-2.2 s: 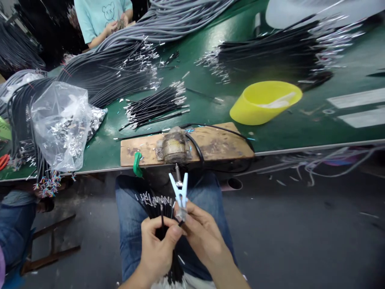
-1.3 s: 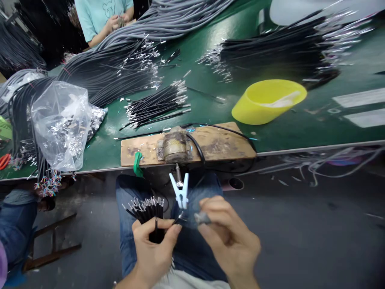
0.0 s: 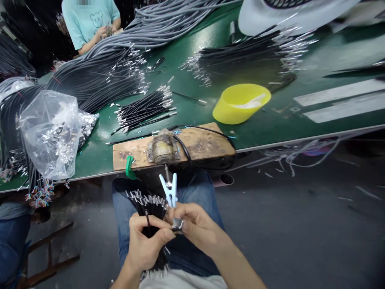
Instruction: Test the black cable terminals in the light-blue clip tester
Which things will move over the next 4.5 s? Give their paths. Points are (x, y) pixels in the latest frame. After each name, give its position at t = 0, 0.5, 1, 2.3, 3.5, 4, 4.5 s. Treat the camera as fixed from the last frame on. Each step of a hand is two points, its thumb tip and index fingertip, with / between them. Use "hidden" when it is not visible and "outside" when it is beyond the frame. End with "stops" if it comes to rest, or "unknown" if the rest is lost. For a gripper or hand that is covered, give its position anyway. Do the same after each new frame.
bundle of short black cables: (152, 222) (146, 220) (146, 212) (154, 228) (152, 221) (144, 214) (145, 219)
left hand: (175, 228)/(176, 235) (172, 224)/(172, 228) (171, 210)/(172, 218) (172, 225)/(171, 228) (177, 221)/(176, 224) (169, 214)/(169, 215) (171, 219)/(171, 221)
right hand: (182, 222)/(178, 228) (172, 198)/(174, 209) (171, 176)/(156, 185) (174, 214)/(172, 223) (180, 210)/(173, 215) (173, 174)/(159, 182) (181, 175)/(163, 184)

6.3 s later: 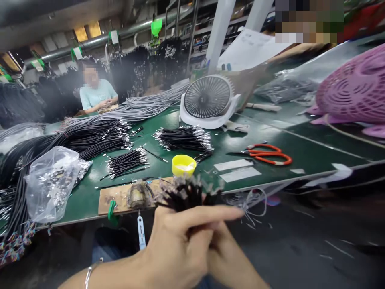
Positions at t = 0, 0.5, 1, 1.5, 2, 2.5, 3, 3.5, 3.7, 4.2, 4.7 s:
bundle of short black cables: (189, 201) (179, 141) (185, 150) stops
left hand: (205, 219)/(233, 205) (135, 250)/(139, 230) outside/(144, 275) outside/(135, 279) outside (127, 281)/outside outside (121, 275)/outside (110, 258)/(132, 267) outside/(126, 287) outside
right hand: (179, 221)/(167, 207) (185, 153)/(177, 143) (184, 231)/(178, 232) outside outside/(126, 284) outside/(131, 281) outside/(125, 282) outside outside outside outside

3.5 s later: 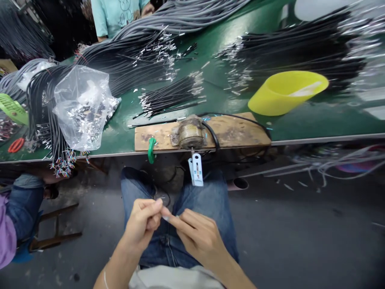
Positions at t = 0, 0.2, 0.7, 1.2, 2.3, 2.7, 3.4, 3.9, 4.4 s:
left hand: (161, 201)/(171, 216) (146, 187)/(170, 196) (171, 237)/(166, 210) (160, 213)/(162, 220) (180, 237)/(178, 233) (176, 230)/(177, 228) (171, 218)/(174, 226) (170, 218)/(169, 211) (168, 216)/(169, 213)
right hand: (178, 219)/(164, 219) (184, 220)/(167, 221) (178, 231)/(163, 223) (175, 220)/(161, 221) (181, 223)/(168, 222) (192, 218)/(165, 217) (178, 233)/(161, 214) (173, 235)/(169, 229) (172, 236)/(166, 224)

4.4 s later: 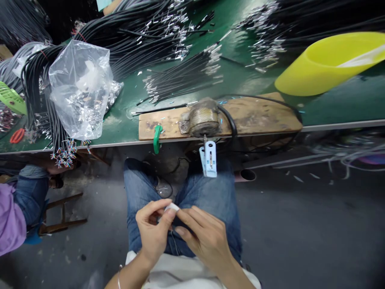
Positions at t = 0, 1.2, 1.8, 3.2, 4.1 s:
left hand: (173, 207)/(174, 204) (168, 205)/(178, 210) (183, 236)/(176, 202) (179, 222)/(180, 222) (170, 225)/(188, 230)
right hand: (178, 228)/(171, 215) (198, 211)/(172, 229) (196, 241)/(169, 219) (203, 252)/(172, 238) (202, 206)/(182, 233)

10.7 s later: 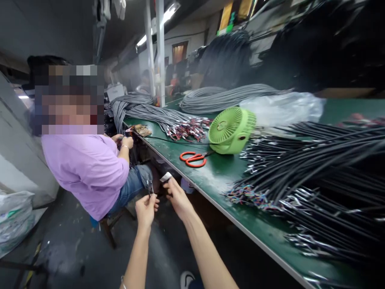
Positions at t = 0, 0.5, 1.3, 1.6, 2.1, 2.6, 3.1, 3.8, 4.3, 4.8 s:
small thread snips: (150, 189) (148, 187) (136, 177) stops
left hand: (156, 192)/(159, 197) (153, 191)/(157, 193) (152, 190)/(155, 187) (166, 202)/(165, 205) (165, 207)/(164, 212) (161, 204)/(160, 210) (160, 206)/(163, 211) (162, 203)/(165, 209) (163, 203)/(166, 207) (161, 197)/(164, 203)
right hand: (165, 179)/(162, 175) (181, 179)/(166, 180) (179, 191)/(163, 192) (179, 196)/(164, 197) (190, 207)/(169, 203) (185, 206)/(167, 199) (187, 209)/(169, 202) (191, 206)/(172, 201) (191, 201)/(174, 196) (194, 197)/(175, 192)

